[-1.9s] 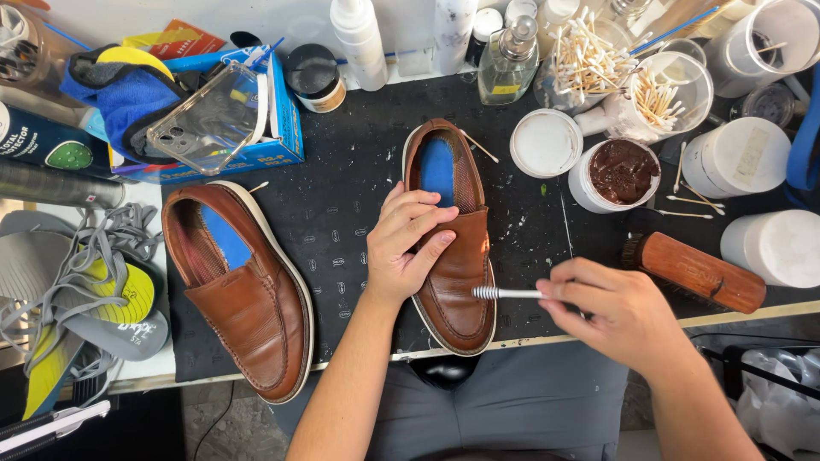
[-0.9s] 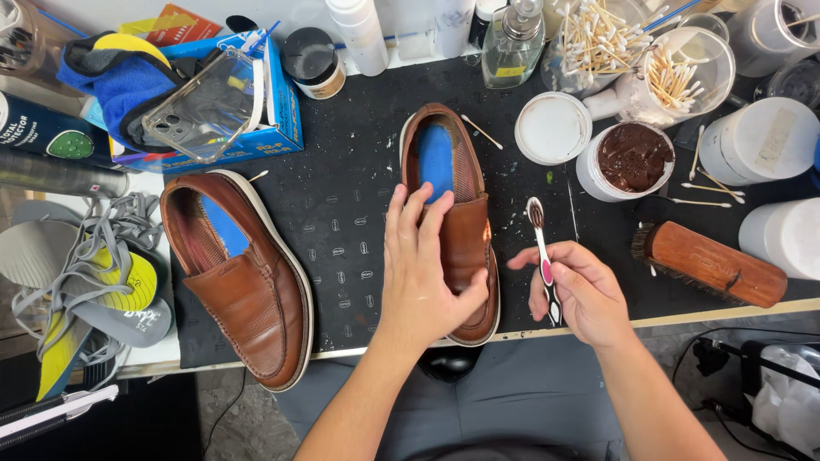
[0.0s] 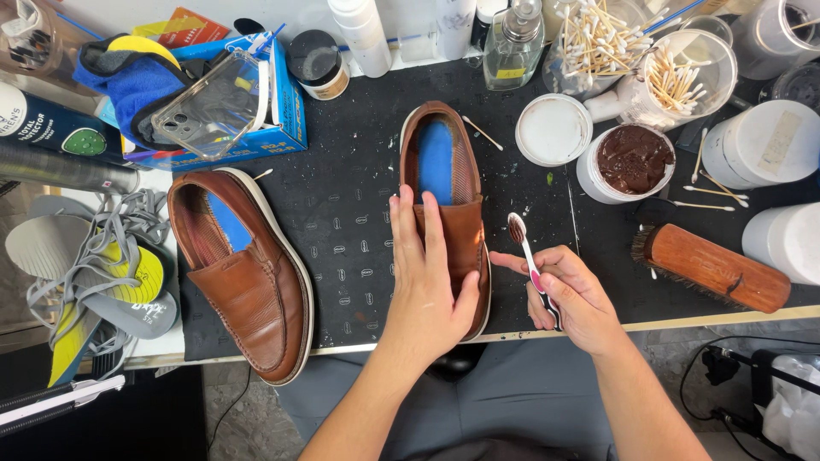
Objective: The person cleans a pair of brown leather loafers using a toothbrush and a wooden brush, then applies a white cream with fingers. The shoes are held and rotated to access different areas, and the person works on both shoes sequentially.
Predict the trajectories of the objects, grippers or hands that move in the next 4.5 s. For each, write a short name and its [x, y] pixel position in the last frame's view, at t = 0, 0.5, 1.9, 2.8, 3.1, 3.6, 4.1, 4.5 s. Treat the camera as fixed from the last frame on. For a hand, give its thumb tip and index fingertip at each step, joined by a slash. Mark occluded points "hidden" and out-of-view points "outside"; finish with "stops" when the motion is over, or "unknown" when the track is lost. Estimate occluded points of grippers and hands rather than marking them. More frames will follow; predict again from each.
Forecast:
brown leather loafer: [446, 220] [443, 225] [455, 228] [474, 207] [476, 205] [484, 205] [480, 202] [476, 198]
pink and white toothbrush: [534, 271] [545, 269] [560, 270] [518, 316] [507, 280] [513, 276] [508, 293] [503, 296]
left hand: [473, 271]/[426, 196] [478, 317]/[464, 276] [479, 338]/[384, 281] [472, 317]/[381, 271] [467, 315]/[386, 275] [474, 319]/[392, 276] [468, 313]/[383, 274] [462, 307]/[371, 261]
right hand: [549, 275]/[534, 269] [559, 274]/[546, 264] [558, 279]/[569, 267] [528, 316]/[529, 301] [510, 288]/[517, 274] [518, 283]/[526, 270] [513, 301]/[522, 289] [503, 298]/[517, 292]

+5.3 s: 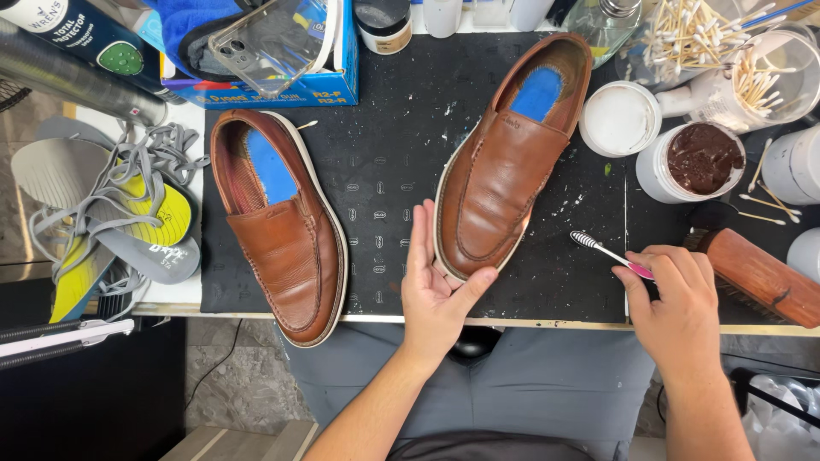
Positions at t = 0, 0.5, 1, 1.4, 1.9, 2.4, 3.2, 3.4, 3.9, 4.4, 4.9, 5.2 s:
brown leather loafer: [512, 160] [523, 166] [520, 178] [519, 184] [478, 202] [481, 204] [476, 204] [481, 203] [470, 207] [475, 207] [471, 206] [466, 207]
pink and white toothbrush: [625, 261] [639, 246] stops
left hand: [489, 274]/[422, 205] [484, 274]/[453, 228] [502, 304]/[475, 253] [525, 298]/[477, 177] [499, 271]/[456, 174] [505, 264]/[456, 167] [508, 264]/[462, 151] [510, 265]/[461, 150] [502, 266]/[445, 167] [502, 266]/[457, 166] [496, 265]/[433, 176] [498, 263]/[435, 178]
right hand: [618, 268]/[631, 258] [504, 303]/[568, 230] [533, 299]/[595, 230] [560, 300]/[613, 223] [574, 271]/[586, 216] [574, 270]/[598, 211] [589, 243]/[579, 206] [572, 265]/[588, 211] [578, 231]/[574, 226] [571, 250]/[577, 231] [579, 268]/[583, 233] [571, 229]/[572, 224]

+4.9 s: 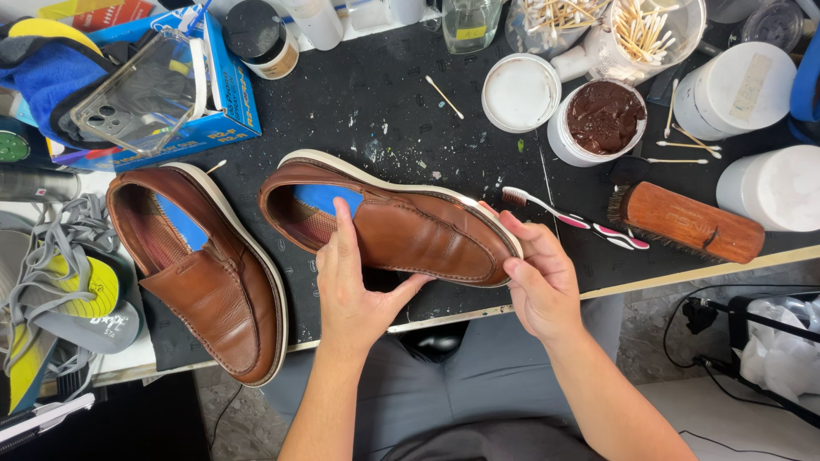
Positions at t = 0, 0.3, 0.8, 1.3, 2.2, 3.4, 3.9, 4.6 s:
brown leather loafer: [391, 220] [389, 221] [393, 223] [378, 246] [374, 234] [390, 232] [383, 227] [376, 206]
left hand: [432, 272]/[339, 202] [433, 270]/[340, 203] [433, 272]/[335, 195] [417, 294]/[316, 243] [425, 275]/[326, 186] [234, 283]/[176, 197] [264, 323]/[201, 240] [189, 270]/[165, 279]
right hand: [512, 262]/[509, 227] [502, 223]/[503, 217] [500, 279]/[498, 212] [482, 317]/[482, 238] [488, 281]/[492, 250] [466, 291]/[505, 241] [489, 261]/[524, 212] [350, 327]/[332, 294]

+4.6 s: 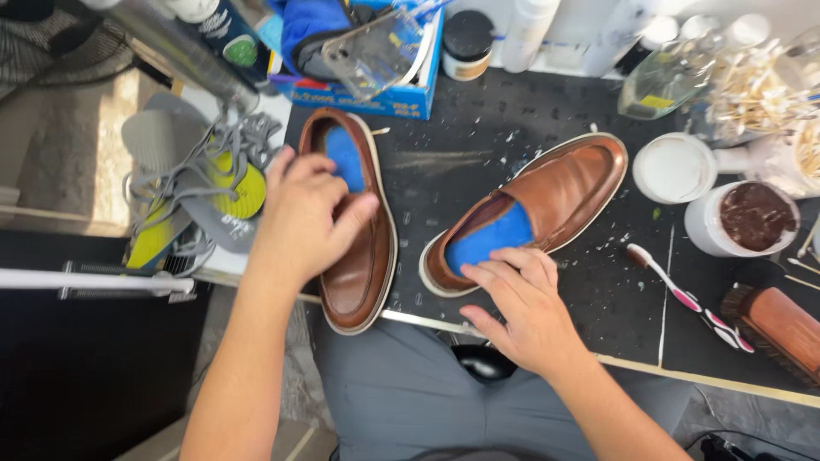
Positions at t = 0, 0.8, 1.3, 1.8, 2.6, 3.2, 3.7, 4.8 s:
brown leather loafer: [528, 213] [587, 203] [590, 199] [566, 206] [560, 204] stops
brown leather loafer: [351, 220] [407, 237] [439, 196] [435, 205] [474, 215] [473, 192] stops
pink and white toothbrush: [688, 300] [688, 300] [688, 300] [688, 300] [688, 300] [700, 294] [695, 307] [563, 332]
left hand: [374, 203]/[343, 203] [372, 196]/[399, 210] [391, 218]/[415, 197] [416, 316]/[401, 269] [504, 326]/[479, 294] [491, 334]/[474, 294] [493, 333]/[462, 275] [490, 328]/[472, 265]
right hand: [472, 308]/[474, 271] [636, 260]/[630, 262] [583, 308]/[587, 288] [596, 263]/[586, 262] [591, 262]/[573, 260] [698, 320]/[714, 299] [703, 313]/[719, 310] [568, 339]/[575, 339]

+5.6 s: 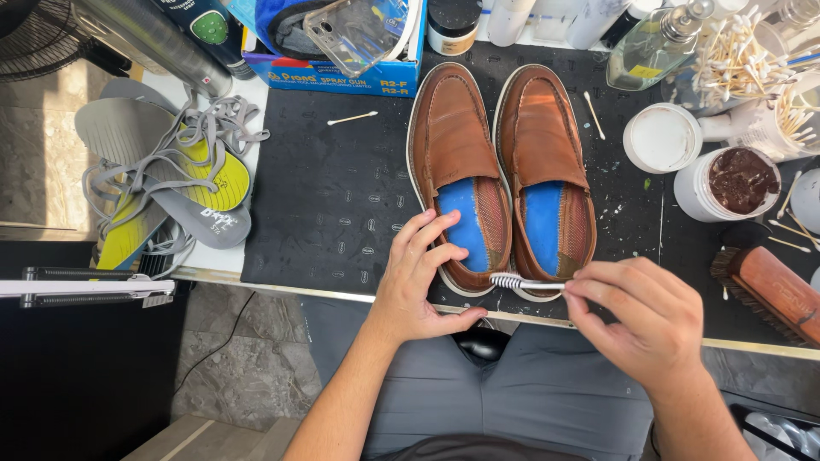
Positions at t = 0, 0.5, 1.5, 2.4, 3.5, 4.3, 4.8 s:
brown leather loafer: [545, 179] [545, 179] [545, 179] [545, 179] [522, 207] [385, 239] [363, 240]
brown leather loafer: [459, 177] [460, 177] [459, 176] [489, 191] [447, 176] [356, 176] [307, 176]
pink and white toothbrush: [564, 286] [553, 295] [553, 287] [723, 298] [703, 288] stops
left hand: [482, 312]/[464, 255] [481, 312]/[463, 256] [480, 313]/[462, 254] [492, 256]/[470, 251] [496, 256]/[464, 241] [367, 151]/[371, 167] [257, 204]/[302, 230]
right hand: [571, 284]/[574, 282] [559, 291]/[564, 290] [559, 284]/[565, 282] [709, 307]/[727, 295] [612, 360]/[619, 304] outside unknown

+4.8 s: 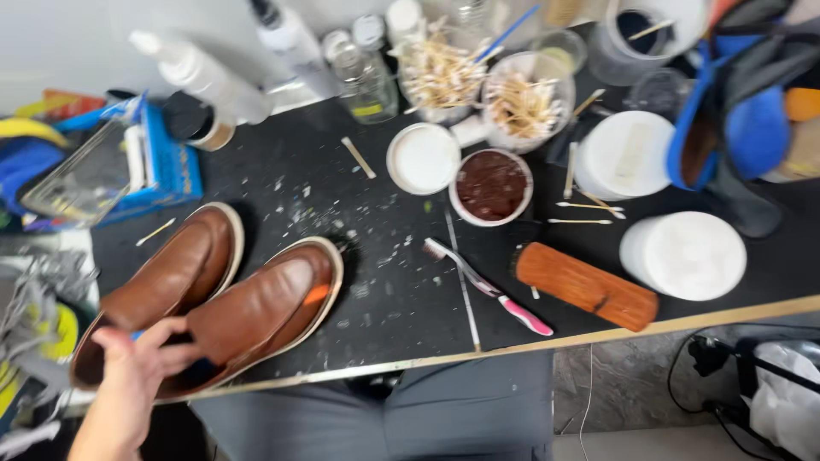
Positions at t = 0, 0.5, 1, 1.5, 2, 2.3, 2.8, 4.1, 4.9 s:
brown leather loafer: [250, 318] [261, 336] stops
brown leather loafer: [164, 284] [169, 317] stops
black jar of white cream: outside [445, 403] [299, 400] [293, 391] [346, 393] [358, 391] [365, 391] [415, 310] [418, 310]
black jar lid with white lining: outside [443, 398] [295, 396] [291, 389] [346, 390] [351, 388] [361, 391] [392, 359] [363, 359]
left hand: [100, 336]/[191, 327] [311, 387]/[276, 382] [408, 389]/[423, 352] [411, 387]/[392, 321] [449, 392]/[407, 317] [419, 341]/[390, 313] [396, 324]/[445, 363] [436, 386]/[376, 325] [248, 361]/[234, 350]

